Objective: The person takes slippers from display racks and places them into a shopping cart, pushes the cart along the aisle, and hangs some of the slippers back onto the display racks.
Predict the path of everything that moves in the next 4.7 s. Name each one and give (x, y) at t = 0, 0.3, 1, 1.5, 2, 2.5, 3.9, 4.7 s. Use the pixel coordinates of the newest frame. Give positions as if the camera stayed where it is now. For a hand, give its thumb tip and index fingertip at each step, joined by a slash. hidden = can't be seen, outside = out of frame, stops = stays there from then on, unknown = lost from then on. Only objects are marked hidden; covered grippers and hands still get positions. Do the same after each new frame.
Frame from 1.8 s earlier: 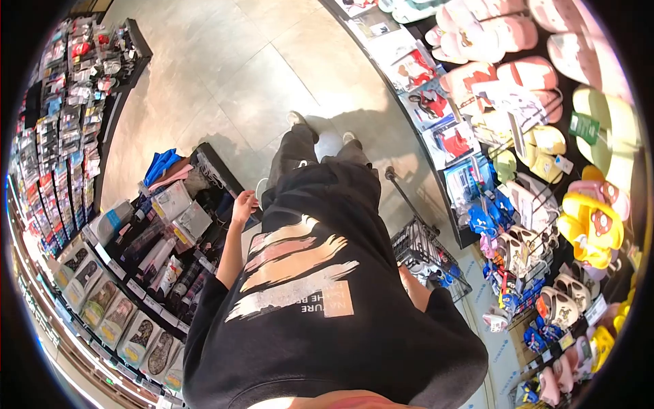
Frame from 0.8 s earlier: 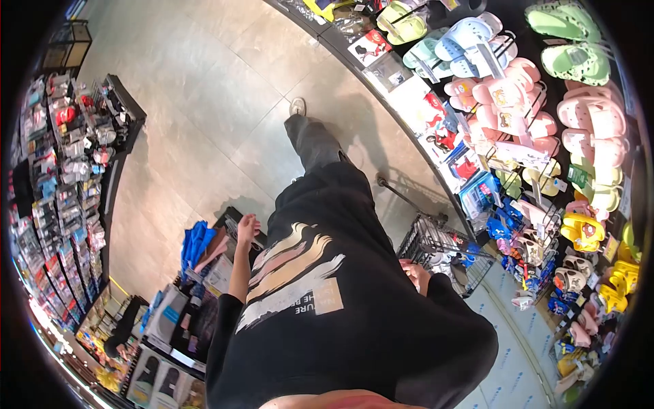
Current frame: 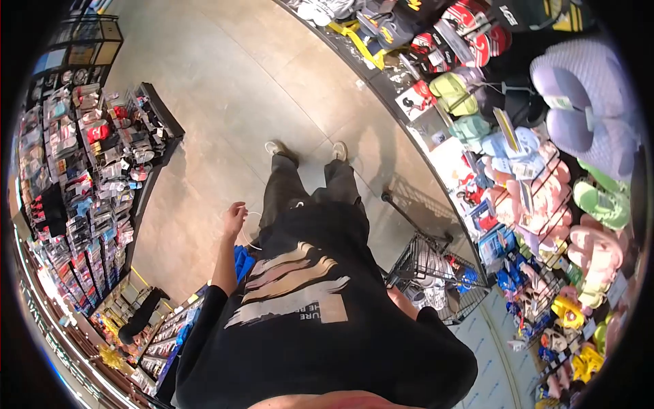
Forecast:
black wire shopping cart: (437, 281) (423, 273) (373, 244) (314, 209) (278, 154) (219, 118) hidden (158, 32)
left hand: (243, 207)/(244, 204) (228, 201)/(231, 200) (200, 195)/(203, 194) (174, 139)/(177, 140) (153, 119)/(156, 119) (142, 88)/(145, 89) (119, 47)/(119, 51) (121, 33)/(123, 33)

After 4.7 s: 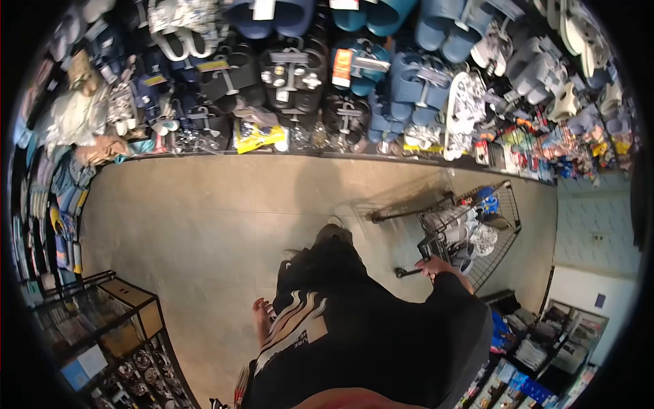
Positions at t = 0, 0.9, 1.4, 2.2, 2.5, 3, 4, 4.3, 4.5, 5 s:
black wire shopping cart: (468, 235) (411, 226) (380, 210) (289, 210) (256, 218) (214, 211) (182, 175) (173, 190) (157, 197) (130, 185)
left hand: (263, 299)/(263, 297) (211, 290)/(214, 290) (169, 265)/(173, 265) (149, 255)/(153, 254) (140, 269)/(143, 268) (149, 287)/(153, 287) (106, 223)/(109, 223) (98, 205)/(101, 204) (93, 197)/(96, 196) (98, 220)/(101, 221)
right hand: (426, 273)/(418, 267) (363, 262)/(359, 255) (336, 257)/(332, 258) (255, 216)/(260, 208) (235, 208)/(241, 205) (200, 197)/(208, 193) (174, 168)/(182, 167) (163, 166)/(173, 163) (150, 175)/(158, 173) (126, 199)/(129, 198)

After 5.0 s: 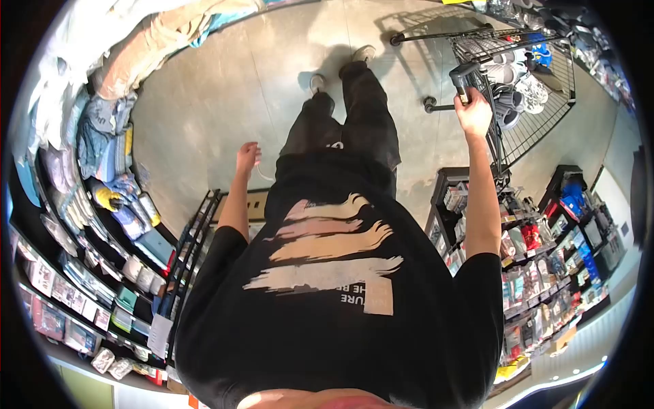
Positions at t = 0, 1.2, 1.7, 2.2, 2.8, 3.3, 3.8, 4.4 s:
black wire shopping cart: (513, 90) (500, 98) (507, 110) (510, 115) (513, 119) (498, 121) (470, 122) (482, 128)
left hand: (255, 145)/(258, 143) (266, 147)/(267, 134) (259, 138)/(262, 131) (266, 130)/(269, 127) (265, 143)/(263, 140) (265, 153)/(262, 151) (322, 91)/(327, 85) (368, 103)/(373, 97)
right hand: (458, 96)/(466, 95) (436, 111)/(444, 112) (442, 136)/(454, 134) (457, 157)/(463, 165) (456, 149)/(461, 157) (421, 151)/(428, 155) (386, 185)/(397, 183) (395, 187)/(406, 186)

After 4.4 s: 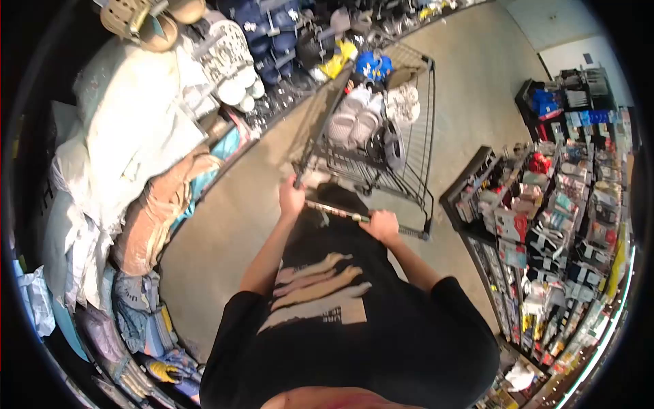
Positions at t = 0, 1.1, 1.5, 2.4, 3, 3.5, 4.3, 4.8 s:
black wire shopping cart: (376, 133) (425, 109) (422, 103) (464, 84) (479, 62) (485, 59) (489, 60) (484, 63)
left hand: (298, 184)/(300, 178) (383, 159)/(387, 141) (385, 152)/(377, 147) (417, 95)/(410, 96) (448, 69)/(443, 69) (463, 71)/(458, 70) (474, 71)/(470, 70) (472, 71)/(470, 68)
right hand: (360, 223)/(370, 218) (438, 180)/(445, 173) (444, 175)/(450, 167) (467, 133)/(472, 129) (489, 104)/(492, 105) (501, 103)/(502, 98) (456, 83)/(455, 82) (448, 79)/(447, 77)

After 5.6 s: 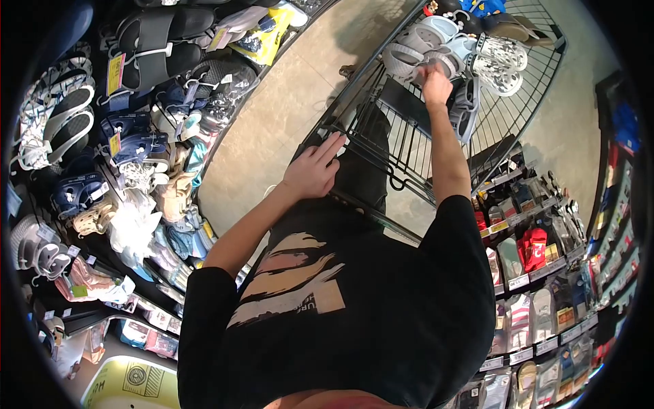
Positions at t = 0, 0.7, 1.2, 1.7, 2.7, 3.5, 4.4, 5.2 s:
black wire shopping cart: (441, 107) (418, 138) (311, 217) (311, 217) (359, 168) (413, 117) (491, 131) (569, 107)
pair of grey textured slides: (419, 61) (455, 76) (242, 184) (124, 159) (60, 170) stops
left hand: (332, 173)/(330, 165) (329, 184)/(331, 173) (220, 227)/(226, 196) (128, 202)/(128, 184) (64, 203)/(57, 185) (257, 213)/(258, 204) (376, 186)/(362, 165) (470, 73)/(473, 54)
right hand: (421, 68)/(426, 71) (466, 116)/(476, 114) (221, 283)/(229, 287) (218, 229)/(188, 228) (324, 192)/(330, 188) (414, 224)/(414, 223) (420, 227)/(428, 218) (522, 170)/(527, 168)

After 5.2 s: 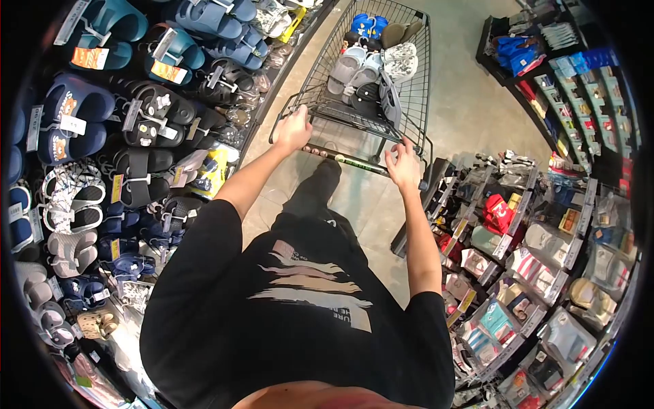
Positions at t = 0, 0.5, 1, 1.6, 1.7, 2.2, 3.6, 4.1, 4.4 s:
black wire shopping cart: (368, 87) (376, 56) (379, 40) (390, 15) (392, 11) (399, 1) (404, 7) (399, 15) (399, 15)
pair of white patterned clogs: (401, 61) (401, 61) (401, 61) (401, 61) (401, 61) (401, 61) (420, 6) outside outside
left hand: (308, 125)/(304, 114) (322, 89)/(321, 75) (334, 65)/(332, 59) (356, 43)/(351, 30) (359, 41)/(353, 28) (368, 24)/(362, 14) (371, 23)/(365, 15) (376, 6)/outside outside
right hand: (388, 154)/(395, 150) (397, 123)/(402, 124) (419, 99)/(416, 86) (438, 64)/(434, 53) (439, 59)/(437, 49) (433, 12)/(434, 8) outside outside outside

